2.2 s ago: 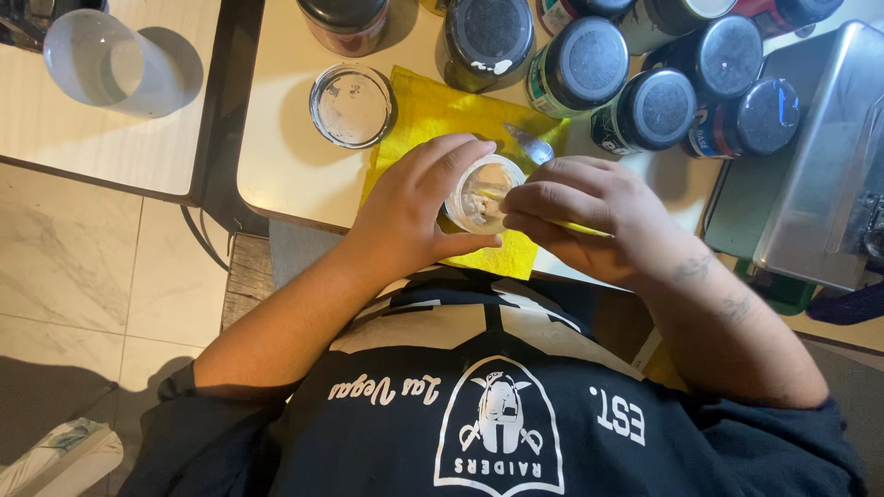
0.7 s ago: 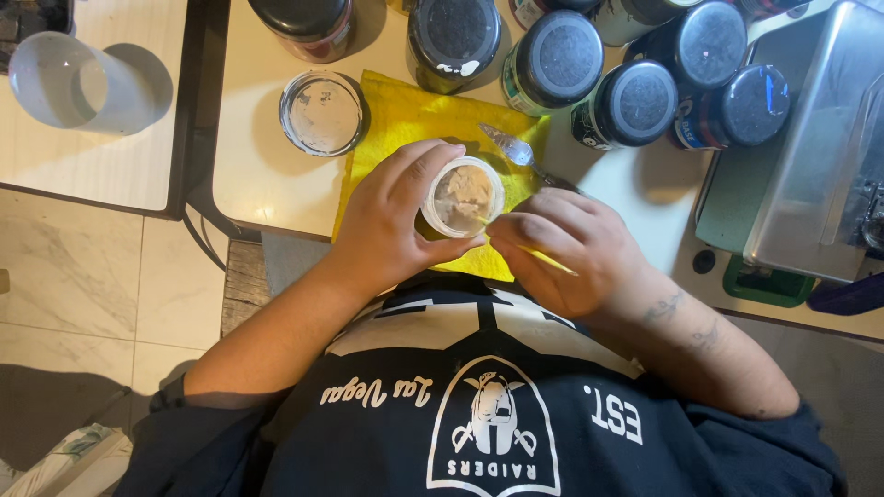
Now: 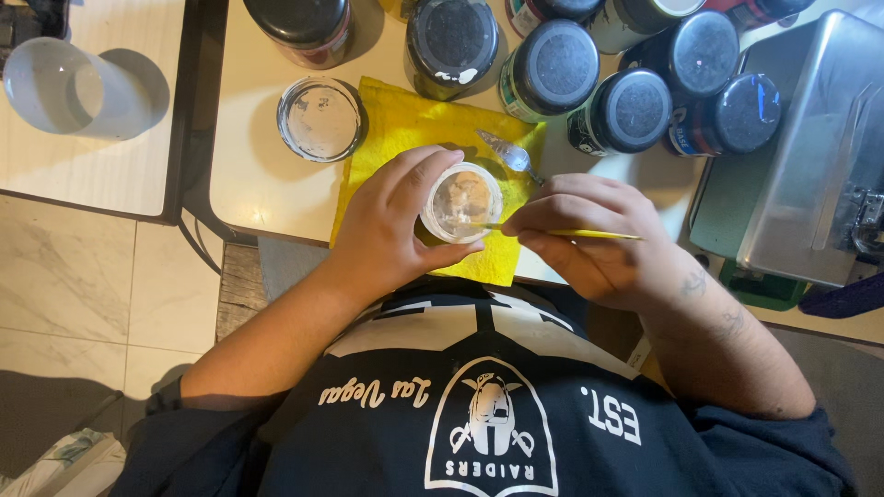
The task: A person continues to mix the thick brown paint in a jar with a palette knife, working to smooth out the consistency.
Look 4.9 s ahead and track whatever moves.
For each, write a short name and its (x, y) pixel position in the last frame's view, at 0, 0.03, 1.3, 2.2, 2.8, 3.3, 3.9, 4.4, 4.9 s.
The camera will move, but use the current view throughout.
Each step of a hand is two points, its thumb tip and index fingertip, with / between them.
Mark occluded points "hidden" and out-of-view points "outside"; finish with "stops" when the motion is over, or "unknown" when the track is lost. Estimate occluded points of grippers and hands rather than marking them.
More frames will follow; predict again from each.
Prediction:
open jar of beige-brown paint: (460, 204) (461, 203) (459, 203) (456, 202) (468, 199) (471, 201) (478, 214) (486, 220) (482, 226)
thin yellow paintbrush: (555, 232) (541, 232) (521, 224) (508, 208) (548, 189) (525, 172) (505, 161) (500, 159) (475, 212)
left hand: (480, 244)/(456, 155) (481, 244)/(456, 156) (481, 235)/(456, 151) (481, 235)/(457, 151) (502, 233)/(471, 145) (477, 245)/(468, 154) (471, 260)/(486, 171) (476, 293)/(495, 167) (486, 223)/(505, 213)
right hand: (518, 236)/(516, 229) (510, 235)/(506, 227) (494, 228)/(495, 223) (482, 213)/(477, 224) (534, 203)/(539, 203) (528, 234)/(526, 205) (503, 241)/(520, 200) (478, 264)/(517, 186) (456, 262)/(496, 181)

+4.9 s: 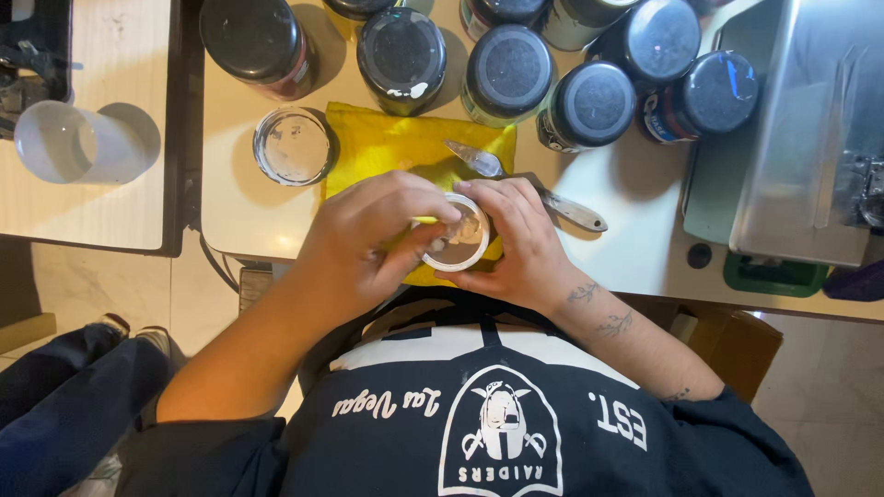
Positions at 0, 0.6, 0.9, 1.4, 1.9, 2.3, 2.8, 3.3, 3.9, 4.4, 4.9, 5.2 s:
thin yellow paintbrush: (431, 221) (423, 230) (448, 237) (453, 238) (438, 227) (447, 214) (440, 239) (439, 228) (457, 233) (463, 243) (442, 205) (446, 230)
left hand: (445, 230)/(461, 220) (441, 238)/(453, 223) (455, 236)/(469, 226) (459, 236)/(468, 236) (440, 228)/(448, 217) (443, 227)/(453, 204) (429, 232)/(447, 235) (439, 225)/(450, 222) (428, 227)/(451, 220) (471, 235)/(476, 225) (458, 212)/(453, 203) (468, 232)/(465, 230)

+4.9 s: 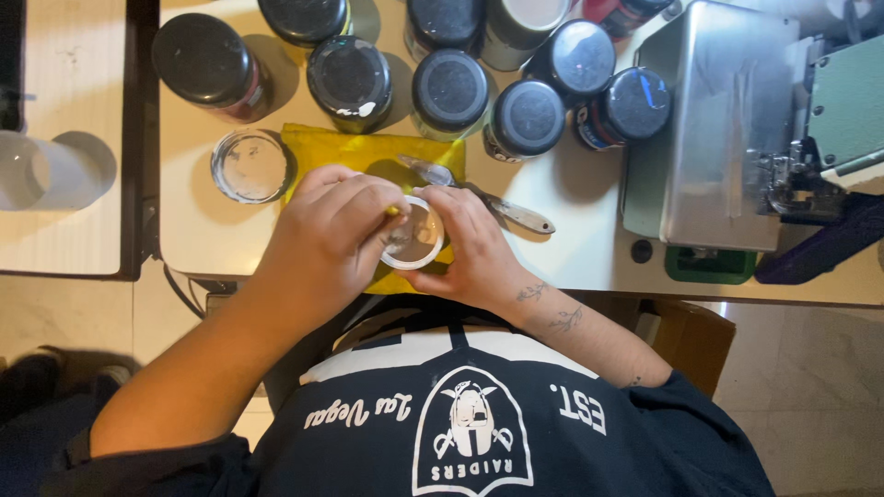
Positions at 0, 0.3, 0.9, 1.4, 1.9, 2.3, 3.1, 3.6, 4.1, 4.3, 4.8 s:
open jar of beige-brown paint: (413, 235) (418, 237) (418, 241) (423, 236) (425, 226) (402, 236) (399, 238) (378, 220) stops
thin yellow paintbrush: (392, 211) (397, 235) (397, 233) (412, 248) (454, 233) (456, 244) (438, 275) (451, 251) (447, 239) (446, 241) (435, 230)
left hand: (408, 217)/(402, 209) (418, 235)/(415, 233) (417, 236)/(414, 232) (422, 240)/(429, 234) (440, 241)/(433, 231) (414, 289)/(392, 188) (415, 265)/(401, 201) (388, 234)/(370, 182) (383, 227)/(365, 177) stops
right hand: (397, 268)/(418, 192) (397, 266)/(418, 194) (394, 267)/(418, 194) (400, 266)/(419, 192) (435, 258)/(439, 197) (433, 249)/(430, 244) (424, 279)/(412, 260) (436, 252)/(418, 244) (435, 249)/(419, 237) (434, 247)/(421, 243) (417, 237)/(401, 233)

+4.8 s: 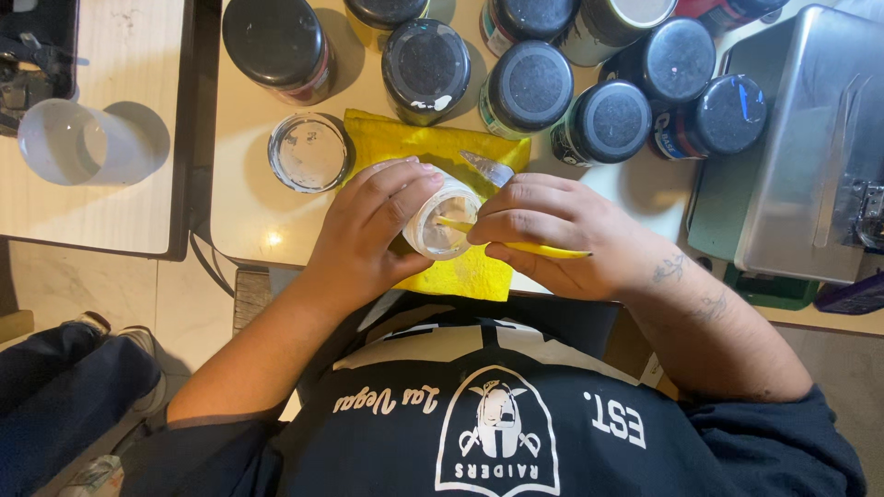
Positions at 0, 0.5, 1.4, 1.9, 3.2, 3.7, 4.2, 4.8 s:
thin yellow paintbrush: (511, 242) (535, 237) (496, 244) (503, 230) (507, 254) (546, 232) (516, 244) (517, 211)
right hand: (490, 247)/(475, 243) (502, 243)/(500, 223) (473, 233)/(466, 224) (482, 234)/(467, 233) (497, 256)/(479, 250) (525, 241)/(509, 234) (489, 250)/(481, 254) (491, 217)/(484, 214)

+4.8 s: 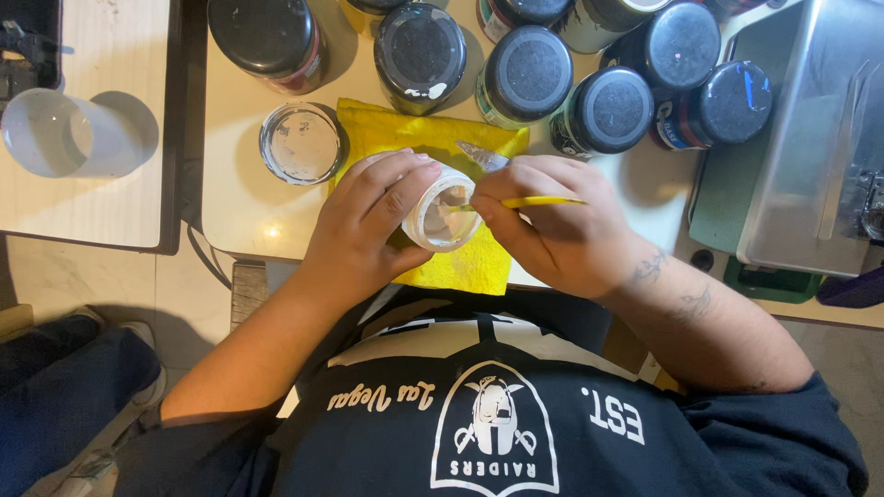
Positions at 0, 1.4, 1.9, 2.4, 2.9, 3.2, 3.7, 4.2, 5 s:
open jar of beige-brown paint: (442, 211) (438, 203) (437, 204) (433, 203) (423, 197) (424, 196) (425, 195) (426, 198) (436, 209)
thin yellow paintbrush: (514, 203) (505, 228) (507, 236) (494, 225) (486, 229) (476, 202) (498, 201) (524, 187) (506, 246)
left hand: (445, 224)/(442, 169) (443, 218)/(434, 156) (442, 218)/(431, 156) (438, 218)/(425, 158) (432, 217)/(411, 146) (433, 218)/(415, 145) (432, 217)/(414, 147) (433, 225)/(421, 148) (435, 226)/(437, 165)
right hand: (487, 210)/(480, 207) (484, 216)/(472, 211) (485, 236)/(475, 229) (465, 232)/(452, 235) (460, 229)/(455, 227) (457, 197)/(444, 195) (469, 203)/(452, 200) (496, 196)/(483, 193) (479, 248)/(467, 241)

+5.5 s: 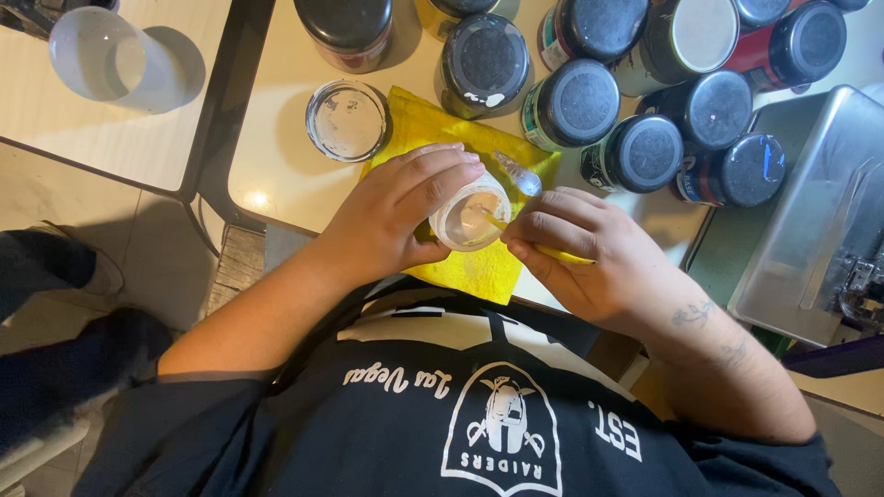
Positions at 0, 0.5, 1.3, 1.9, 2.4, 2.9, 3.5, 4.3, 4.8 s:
thin yellow paintbrush: (532, 242) (525, 251) (529, 231) (528, 251) (539, 250) (520, 263) (539, 245) (547, 244) (520, 244)
left hand: (463, 227)/(483, 170) (456, 244)/(476, 166) (464, 242)/(478, 174) (462, 238)/(476, 170) (459, 242)/(477, 168) (465, 238)/(474, 165) (466, 239)/(475, 167) (458, 239)/(472, 158) (466, 239)/(473, 165)
right hand: (515, 248)/(510, 241) (502, 253)/(492, 233) (501, 224)/(509, 221) (500, 248)/(497, 237) (510, 241)/(509, 231) (491, 269)/(482, 249) (517, 252)/(503, 229) (523, 252)/(507, 225) (488, 250)/(487, 236)

